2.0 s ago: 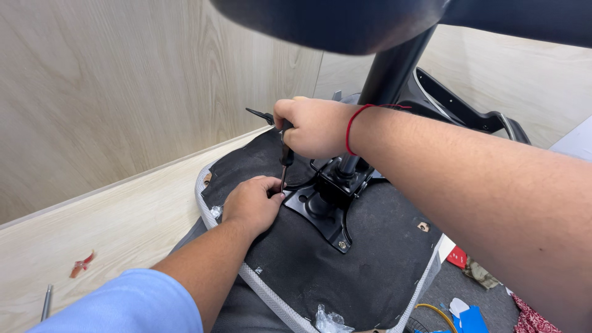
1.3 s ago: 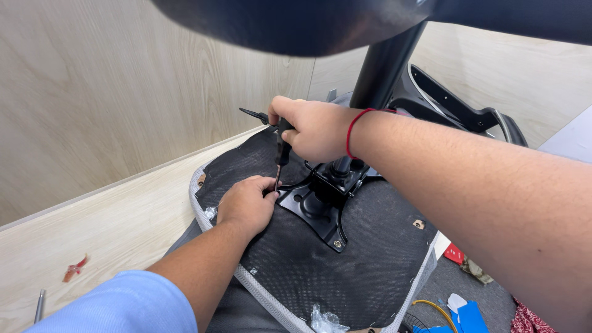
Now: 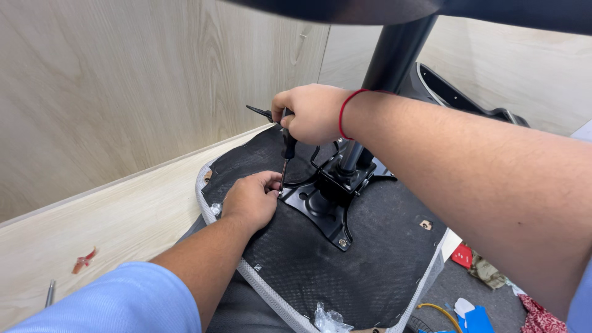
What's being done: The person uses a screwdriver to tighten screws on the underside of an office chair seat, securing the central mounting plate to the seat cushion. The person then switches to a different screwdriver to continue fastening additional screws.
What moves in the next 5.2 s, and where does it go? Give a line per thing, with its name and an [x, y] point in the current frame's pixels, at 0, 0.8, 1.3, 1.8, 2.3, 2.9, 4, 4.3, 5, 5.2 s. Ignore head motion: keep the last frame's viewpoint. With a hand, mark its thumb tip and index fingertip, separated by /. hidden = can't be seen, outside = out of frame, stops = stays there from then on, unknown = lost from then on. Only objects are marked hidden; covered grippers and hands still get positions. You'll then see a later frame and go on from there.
left hand: [276, 193]/[282, 180] [277, 197]/[281, 184] [278, 220]/[268, 181] [280, 222]/[272, 182] [278, 224]/[277, 187] [281, 222]/[275, 183] [280, 225]/[284, 191] [281, 225]/[282, 189] stops
right hand: [287, 124]/[281, 123] [284, 124]/[293, 132] [288, 134]/[280, 126] [293, 130]/[300, 124] [305, 130]/[304, 121] [294, 122]/[288, 112] [299, 132]/[293, 120] [300, 136]/[289, 124] [300, 134]/[290, 124] [307, 123]/[287, 115]

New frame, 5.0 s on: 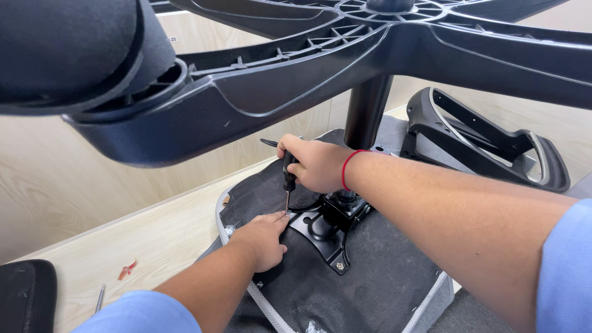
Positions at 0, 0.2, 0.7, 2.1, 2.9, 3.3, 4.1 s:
black-handled screwdriver: [290, 180] [291, 177] [284, 179] [283, 176] [278, 186] [286, 187] [288, 189]
right hand: [291, 169]/[283, 159] [299, 158]/[282, 151] [272, 161]/[282, 152] [283, 147]/[274, 132] [284, 170]/[277, 157] [286, 169]/[290, 160] [286, 168]/[299, 161]

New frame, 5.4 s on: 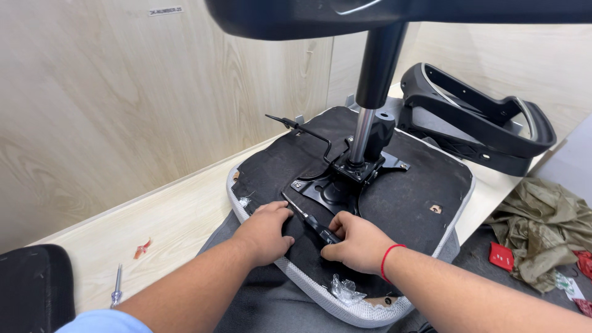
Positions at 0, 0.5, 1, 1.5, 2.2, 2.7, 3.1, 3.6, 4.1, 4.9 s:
black-handled screwdriver: [314, 225] [327, 216] [402, 219] [468, 236] [506, 275] [369, 256] [213, 282] [214, 275] stops
clear-handled tester screwdriver: [117, 293] [117, 293] [117, 293] [117, 293] [117, 293] [117, 293] [117, 293] [117, 293] [213, 265] [387, 213]
left hand: [291, 242]/[289, 212] [301, 249]/[301, 221] [373, 275]/[368, 252] [397, 323]/[380, 262] [389, 315]/[376, 258] [308, 206]/[324, 213] [218, 257]/[223, 264] [206, 265]/[195, 262] [142, 292]/[138, 270] [361, 248]/[358, 234]
right hand: [326, 254]/[330, 237] [340, 229]/[341, 222] [413, 209]/[415, 215] [460, 201]/[456, 218] [427, 233]/[431, 238] [342, 285]/[326, 237] [308, 292]/[291, 258] [280, 264]/[275, 245] [267, 269]/[270, 258] [386, 202]/[384, 206]

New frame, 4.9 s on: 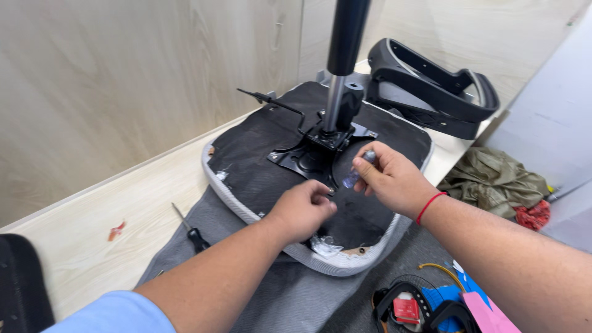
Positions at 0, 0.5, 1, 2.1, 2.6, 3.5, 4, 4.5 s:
clear-handled tester screwdriver: [359, 172] [379, 214] [372, 220] [370, 229] [369, 222] [392, 225] [372, 196] [299, 201]
left hand: [336, 205]/[333, 194] [350, 259]/[354, 228] [353, 263]/[361, 241] [353, 264]/[350, 221] [350, 264]/[349, 222] [349, 264]/[348, 220] [339, 252]/[334, 224] [170, 250]/[174, 249]
right hand: [357, 161]/[355, 166] [374, 195]/[375, 200] [367, 206]/[371, 206] [365, 221]/[366, 215] [365, 207]/[368, 205] [371, 233]/[366, 241] [354, 207]/[346, 208] [284, 206]/[273, 200]

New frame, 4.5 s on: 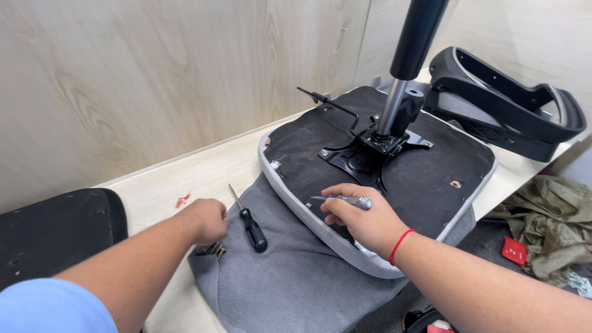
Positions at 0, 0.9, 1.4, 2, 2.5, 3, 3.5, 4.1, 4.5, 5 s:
clear-handled tester screwdriver: [344, 200] [350, 185] [359, 178] [406, 194] [421, 214] [423, 241] [411, 247] [403, 254] [414, 251] [405, 252]
long metal screw: hidden hidden hidden [382, 201] [404, 218] [402, 255] [399, 258] [400, 259] [400, 259] hidden
left hand: [220, 226]/[222, 226] [212, 229]/[213, 221] [307, 178]/[311, 184] [389, 194]/[383, 190] [397, 225]/[387, 213] [378, 268]/[385, 246] [371, 267]/[385, 247] [393, 267]/[393, 248] [390, 273]/[393, 251] [394, 269]/[396, 247]
right hand: [331, 202]/[320, 195] [334, 182]/[325, 180] [342, 169]/[334, 165] [395, 205]/[384, 194] [411, 227]/[403, 223] [416, 254]/[410, 248] [408, 257]/[400, 251] [405, 263]/[406, 257] [412, 262]/[400, 255] [396, 268]/[403, 255]

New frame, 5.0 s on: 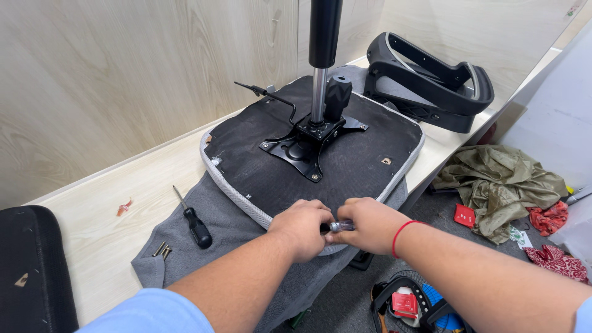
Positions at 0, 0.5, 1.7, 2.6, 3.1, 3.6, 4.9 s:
left hand: [329, 243]/[333, 223] [328, 248]/[331, 220] [310, 255]/[332, 223] [304, 259]/[325, 213] [298, 254]/[324, 213] stops

